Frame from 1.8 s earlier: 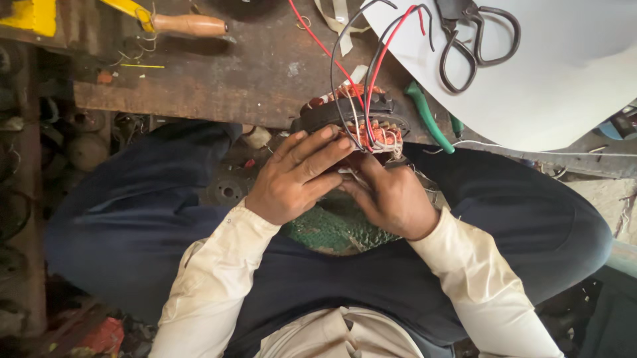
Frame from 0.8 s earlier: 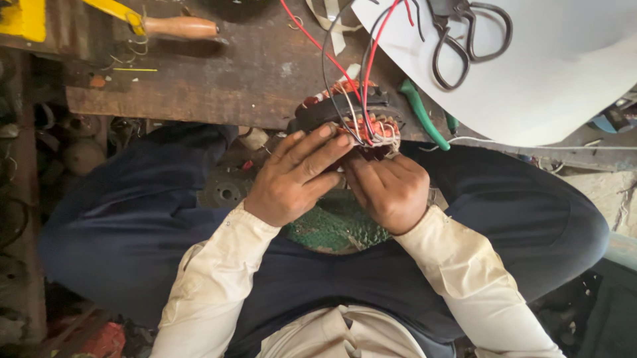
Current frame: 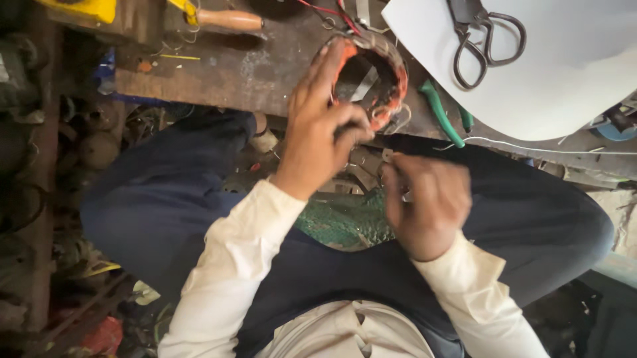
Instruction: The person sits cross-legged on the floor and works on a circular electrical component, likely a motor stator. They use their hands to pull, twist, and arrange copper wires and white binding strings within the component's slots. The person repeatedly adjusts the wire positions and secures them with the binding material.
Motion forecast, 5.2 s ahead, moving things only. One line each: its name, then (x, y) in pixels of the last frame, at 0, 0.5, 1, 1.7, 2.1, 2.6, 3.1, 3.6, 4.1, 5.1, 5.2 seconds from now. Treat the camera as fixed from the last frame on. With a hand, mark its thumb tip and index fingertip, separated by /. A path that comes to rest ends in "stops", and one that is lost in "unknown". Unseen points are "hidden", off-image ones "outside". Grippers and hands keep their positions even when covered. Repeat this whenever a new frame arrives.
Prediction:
copper-wound motor stator with lead wires: (363, 82) (366, 81) (361, 78) (355, 77) (357, 78) (361, 81) (364, 84) (359, 80) (349, 82) (357, 88) (356, 84)
white binding string: (398, 121) (385, 121) (354, 177) (376, 126) (381, 136) (333, 99) (342, 91) (321, 220) (340, 163) (355, 166) (356, 159)
left hand: (370, 131)/(356, 127) (366, 120)/(358, 113) (364, 110)/(353, 105) (365, 158)/(374, 146) (374, 146)/(371, 140) (355, 127)/(363, 118) (364, 116)/(356, 117) (360, 118)/(352, 109) (333, 199)/(349, 207) (310, 159)/(324, 178) (311, 159)/(324, 177)
right hand: (384, 160)/(395, 152) (345, 151)/(364, 151) (375, 313)/(373, 327) (364, 155)/(373, 142) (393, 142)/(393, 127) (438, 118)/(471, 95) (343, 176)/(346, 169) (369, 134)/(379, 119) (355, 133)/(372, 114) (362, 124)/(370, 101) (361, 127)/(370, 105)

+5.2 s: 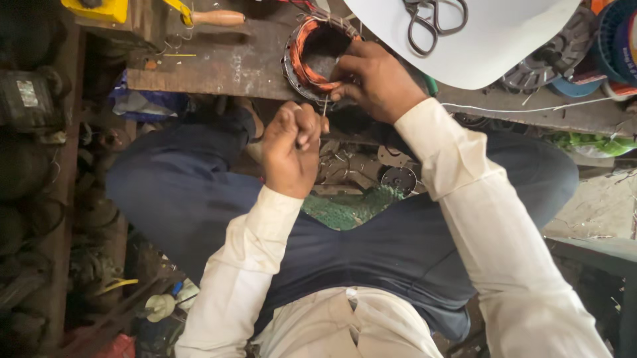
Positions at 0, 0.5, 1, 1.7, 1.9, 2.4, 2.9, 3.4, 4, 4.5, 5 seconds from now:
copper-wound motor stator with lead wires: (324, 58) (328, 66) (321, 58) (325, 51) (325, 55) (328, 55) (329, 54) (329, 56) (335, 74) (338, 95) (336, 94)
white binding string: (324, 109) (328, 115) (322, 107) (332, 117) (357, 110) (374, 128) (471, 105) (462, 117) (377, 129) (360, 129) (355, 140)
left hand: (284, 111)/(299, 130) (300, 129)/(317, 147) (327, 142)/(334, 152) (329, 96)/(329, 74) (349, 92)/(349, 68) (353, 90)/(350, 78) (341, 93)/(338, 85) (336, 97)/(332, 88) (335, 129)/(334, 121) (335, 142)/(348, 135) (339, 143)/(346, 133)
right hand: (335, 97)/(340, 76) (339, 101)/(342, 74) (336, 98)/(353, 80) (351, 129)/(339, 125) (372, 126)/(356, 119) (394, 170)/(395, 154) (595, 117)/(595, 100) (603, 133)/(599, 123) (428, 134)/(430, 108) (377, 132)/(371, 109) (349, 152)/(346, 128)

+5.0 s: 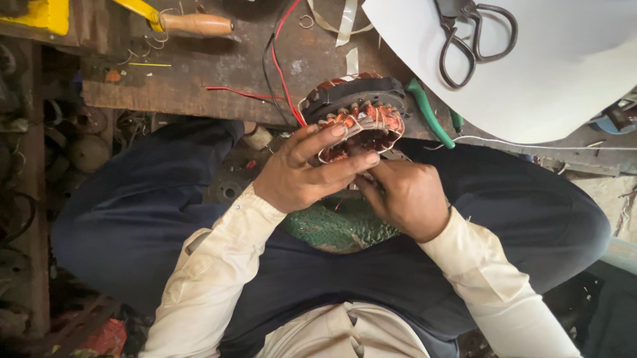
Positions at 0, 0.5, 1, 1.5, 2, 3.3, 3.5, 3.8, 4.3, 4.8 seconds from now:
copper-wound motor stator with lead wires: (353, 119) (354, 121) (353, 122) (355, 119) (355, 118) (355, 93) (356, 90) (353, 82) (349, 86) (351, 78)
white binding string: (370, 171) (394, 145) (395, 146) (416, 183) (393, 151) hidden hidden (357, 137) (342, 142) (367, 137)
left hand: (352, 175)/(362, 169) (350, 173)/(365, 166) (350, 170)/(361, 167) (347, 168)/(361, 166) (349, 168)/(366, 162) (352, 166)/(343, 158) (359, 134)/(349, 128) (352, 118)/(356, 107) (366, 143)/(356, 138) (363, 161)/(353, 159)
right hand: (362, 182)/(360, 157) (361, 178)/(359, 160) (362, 179)/(361, 167) (424, 190)/(415, 148) (378, 167)/(378, 153) (376, 155)/(360, 135) (369, 168)/(374, 159) (320, 156)/(330, 170) (372, 176)/(384, 158) (365, 174)/(367, 141)

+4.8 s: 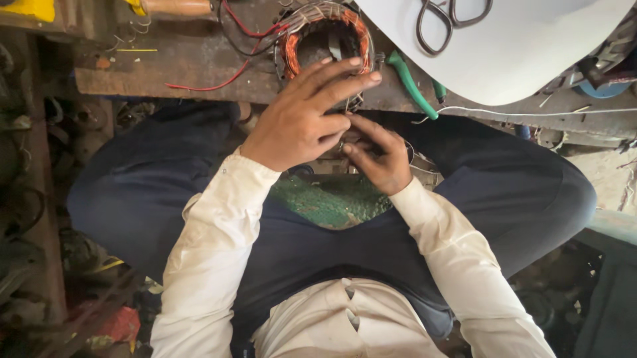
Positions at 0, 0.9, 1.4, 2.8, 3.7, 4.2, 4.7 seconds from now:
white binding string: (346, 111) (330, 77) (313, 105) (302, 162) (346, 118) (368, 167) (341, 148)
left hand: (343, 135)/(332, 133) (330, 83)/(319, 82) (323, 117)/(302, 112) (312, 301)/(306, 292) (333, 96)/(336, 67) (325, 91)/(335, 88) (343, 93)/(335, 84)
right hand: (348, 150)/(349, 117) (349, 96)/(345, 79) (341, 89)/(343, 80) (326, 118)/(338, 105) (357, 145)/(350, 136) (392, 141)/(366, 157) (346, 203)/(350, 197)

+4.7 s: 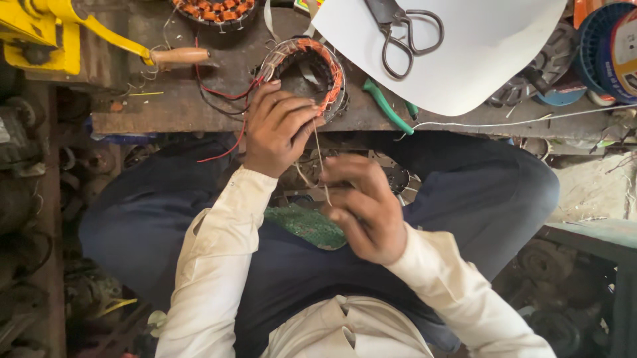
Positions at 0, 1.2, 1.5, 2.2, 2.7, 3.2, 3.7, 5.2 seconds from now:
copper-wound motor stator with lead wires: (303, 82) (309, 93) (323, 132) (318, 117) (316, 113) (316, 112) (315, 110) (297, 80)
white binding string: (320, 164) (420, 129) (357, 186) (345, 157) (334, 163) (330, 161) (326, 157) (312, 131)
left hand: (322, 120)/(314, 112) (322, 145)/(317, 143) (317, 172)/(328, 166) (319, 162)/(323, 158) (320, 162)/(325, 153) (318, 159)/(326, 149) (319, 157)/(326, 150) (315, 112)/(306, 114)
right hand: (329, 211)/(332, 206) (540, 109)/(561, 94) (389, 188)/(400, 158) (368, 157)/(361, 139) (355, 164)/(343, 140) (352, 171)/(337, 143) (336, 164)/(329, 140) (312, 153)/(312, 152)

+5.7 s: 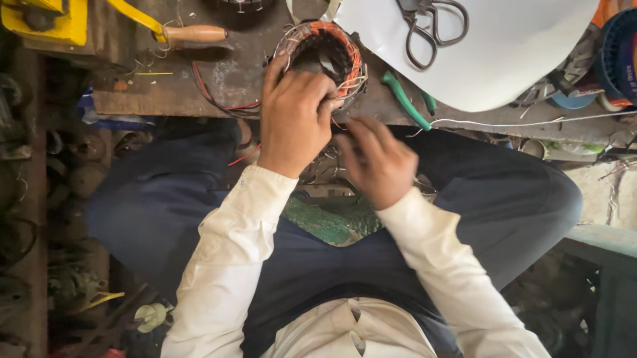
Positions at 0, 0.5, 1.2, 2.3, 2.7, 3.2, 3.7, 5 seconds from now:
copper-wound motor stator with lead wires: (320, 64) (324, 62) (308, 68) (310, 73) (307, 75) (311, 77) (327, 77) (318, 63)
white binding string: (343, 99) (315, 192) (323, 133) (313, 134) (312, 135) (321, 135) (336, 150) (334, 130)
left hand: (334, 99)/(328, 98) (339, 98)/(324, 97) (339, 148)/(313, 138) (283, 168)/(303, 174) (284, 160)/(299, 170) (348, 186)/(342, 186) (329, 137)/(333, 104) (318, 132)/(322, 126)
right hand: (343, 138)/(352, 124) (340, 223)/(335, 214) (337, 100)/(341, 90) (333, 100)/(333, 90) (333, 112)/(330, 93) (334, 124)/(347, 99) (344, 190)/(337, 177) (354, 135)/(342, 115)

